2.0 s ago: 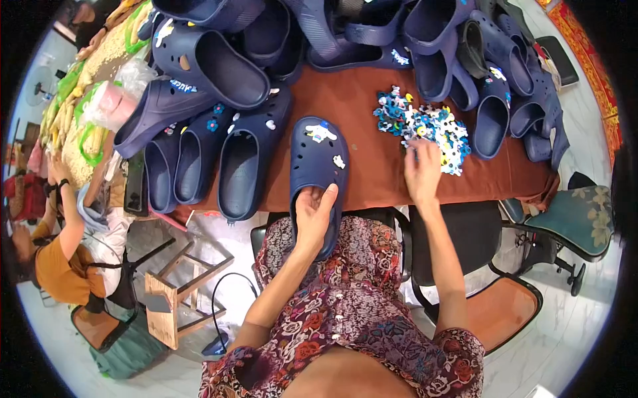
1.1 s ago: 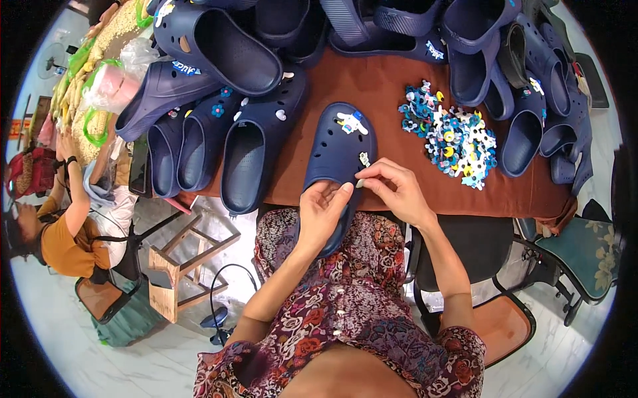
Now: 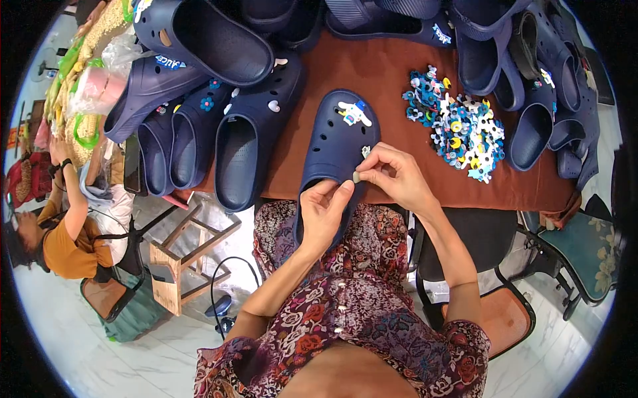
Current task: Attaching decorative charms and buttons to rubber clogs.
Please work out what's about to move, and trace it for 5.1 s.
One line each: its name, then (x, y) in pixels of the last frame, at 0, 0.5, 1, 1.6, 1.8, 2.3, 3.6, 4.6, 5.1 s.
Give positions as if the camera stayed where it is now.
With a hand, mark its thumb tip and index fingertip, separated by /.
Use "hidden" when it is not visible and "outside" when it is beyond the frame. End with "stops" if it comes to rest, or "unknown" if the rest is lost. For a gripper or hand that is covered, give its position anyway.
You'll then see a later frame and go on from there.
small grey charm: (356, 177) (354, 174) (353, 173) (359, 183) (357, 191) (364, 196) hidden hidden (365, 189)
round yellow charm: hidden hidden hidden (456, 127) (452, 130) (394, 147) (375, 164) (366, 157) (352, 143)
left hand: (349, 184)/(351, 194) (344, 182)/(343, 172) (300, 168)/(325, 158) (310, 173)/(329, 160) (314, 177)/(330, 159) (330, 167)/(347, 151) (358, 182)/(353, 163) (349, 176)/(353, 158) (327, 158)/(349, 145)
right hand: (361, 174)/(361, 171) (360, 174)/(357, 170) (404, 158)/(403, 149) (455, 132)/(462, 124) (452, 132)/(460, 126) (394, 156)/(395, 141) (381, 171)/(381, 157) (376, 165)/(373, 151) (401, 141)/(398, 129)

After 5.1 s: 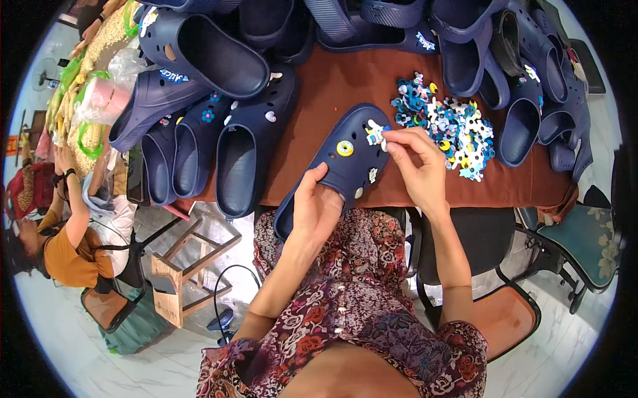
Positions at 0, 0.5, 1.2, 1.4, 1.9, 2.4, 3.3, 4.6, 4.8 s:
navy clog with charms: (336, 171) (329, 170) (331, 167) (330, 160) (321, 147) (304, 137) (396, 24) outside outside
small grey charm: (359, 192) (357, 191) (355, 189) (353, 181) (343, 166) (324, 168) (430, 91) outside outside
round yellow charm: (345, 148) (341, 146) (340, 146) (337, 138) (326, 120) (311, 107) (496, 80) outside outside
left hand: (322, 163)/(343, 151) (320, 161)/(339, 150) (317, 158)/(337, 148) (312, 155)/(332, 149) (324, 155)/(326, 143) (313, 162)/(303, 121) (353, 182)/(366, 164) (336, 166)/(345, 157) (333, 167)/(342, 158)
right hand: (390, 144)/(386, 133) (350, 152)/(348, 139) (348, 152)/(341, 140) (355, 151)/(353, 130) (364, 185)/(365, 167) (358, 167)/(374, 140) (470, 125)/(443, 94) outside outside

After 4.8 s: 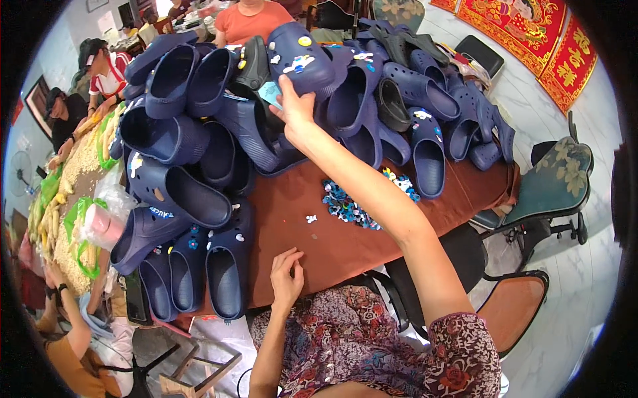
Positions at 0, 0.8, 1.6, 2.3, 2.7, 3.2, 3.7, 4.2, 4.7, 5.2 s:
navy rubber clog: (421, 92) (421, 92) (421, 92) (432, 99) (447, 145) (310, 245) (291, 252) stops
left hand: (297, 263)/(300, 254) (324, 253)/(325, 242) (316, 255)/(318, 245) (305, 252)/(309, 245) (308, 250)/(313, 245) (281, 273)/(270, 261) (273, 267)/(262, 249) (285, 275)/(272, 255) (307, 285)/(300, 270) (320, 259)/(297, 248)
right hand: (280, 76)/(294, 86) (425, 130)/(427, 126) (427, 107)/(440, 99) (453, 113)/(459, 108) (456, 168)/(462, 165) (323, 270)/(328, 264) (290, 279)/(287, 266) (394, 222)/(397, 209) (397, 212)/(406, 200) (383, 223)/(381, 215)

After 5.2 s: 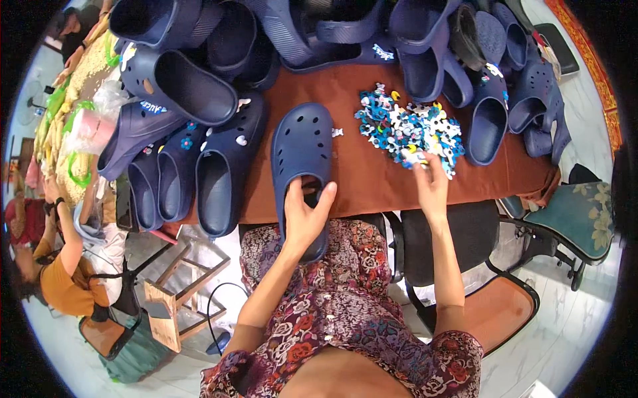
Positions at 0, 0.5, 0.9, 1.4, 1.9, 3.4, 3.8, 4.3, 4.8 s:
navy rubber clog: (302, 175) (288, 179) (291, 182) (289, 184) (292, 193) stops
white long-eared puppy charm with blue hat: (416, 158) (351, 170) (350, 167) (333, 142) (315, 145) stops
left hand: (334, 187)/(308, 166) (293, 177)/(293, 195) (284, 179)/(289, 170) (286, 148)/(292, 133) (325, 165)/(323, 144) (318, 169)/(319, 152) (287, 186)/(293, 176) stops
right hand: (417, 164)/(418, 155) (356, 168)/(356, 153) (351, 175)/(360, 168) (341, 137)/(336, 132) (320, 141)/(319, 133) (314, 154)/(312, 135) (351, 149)/(351, 138) (390, 155)/(396, 145) (378, 155)/(375, 150)

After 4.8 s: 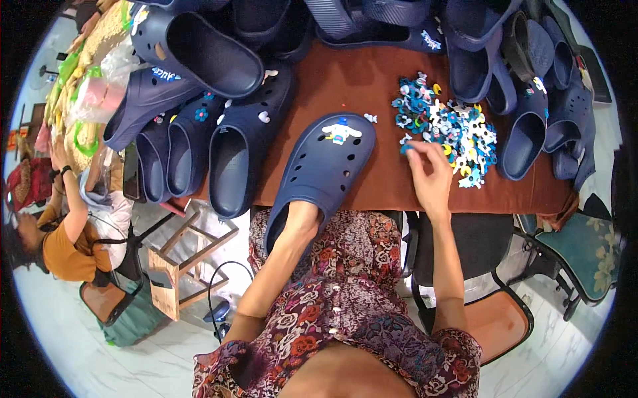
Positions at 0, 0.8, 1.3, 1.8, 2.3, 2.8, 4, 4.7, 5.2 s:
navy rubber clog: (317, 181) (326, 181) (325, 187) (319, 184) (318, 182) (318, 180) (313, 174) (325, 173) (325, 172)
white long-eared puppy charm with blue hat: (341, 130) (354, 131) (353, 140) (345, 134) (336, 129) (335, 127) (324, 121) (342, 119) (343, 118)
blue flower charm: (407, 149) (364, 160) (363, 169) (356, 163) (350, 156) (349, 154) (342, 146) (358, 144) (358, 143)
small white figure charm: (371, 118) (371, 118) (371, 118) (371, 118) (371, 118) (371, 118) (375, 124) (358, 173) (357, 170)
left hand: (314, 168)/(321, 158) (326, 167)/(339, 157) (340, 189)/(342, 174) (325, 180)/(334, 168) (316, 183)/(316, 169) (322, 206)/(323, 185) (319, 186)/(322, 174) (342, 187)/(345, 176) (346, 185)/(347, 171)
right hand: (412, 151)/(410, 145) (367, 161)/(368, 154) (365, 169)/(376, 157) (358, 163)/(366, 160) outside outside (374, 128)/(377, 120) (362, 178)/(359, 166) (359, 178)/(358, 168)

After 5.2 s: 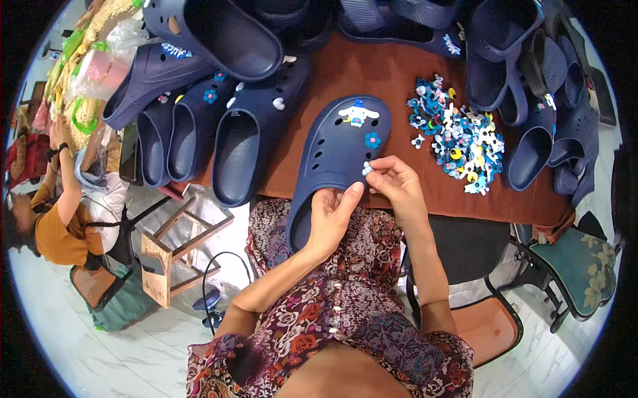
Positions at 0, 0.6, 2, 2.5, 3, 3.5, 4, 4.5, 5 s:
navy rubber clog: (336, 167) (339, 167) (332, 166) (328, 175) (327, 179) (329, 181) (327, 182) (327, 181) (327, 191)
white long-eared puppy charm with blue hat: (358, 113) (356, 116) (357, 118) (366, 126) hidden hidden hidden hidden hidden
blue flower charm: (372, 140) (370, 143) (368, 148) (374, 156) hidden hidden hidden hidden hidden
small white figure charm: (367, 168) (366, 173) (360, 177) (364, 186) (373, 204) hidden hidden hidden hidden
small white and blue charm: hidden hidden hidden hidden (371, 167) (365, 173) (368, 175) (362, 167) (353, 170)
left hand: (357, 183)/(357, 168) (316, 174)/(336, 161) (304, 171)/(323, 155) (315, 178)/(327, 159) (349, 200)/(348, 167) (357, 201)/(352, 177) (361, 204)/(359, 184) (351, 201)/(350, 171) (340, 200)/(347, 179)
right hand: (369, 176)/(368, 166) (402, 167)/(408, 154) (419, 134)/(420, 120) (424, 126)/(424, 122) (379, 164)/(376, 158) (373, 166)/(370, 159) (374, 170)/(383, 165) (363, 179)/(371, 163) (357, 184)/(362, 171)

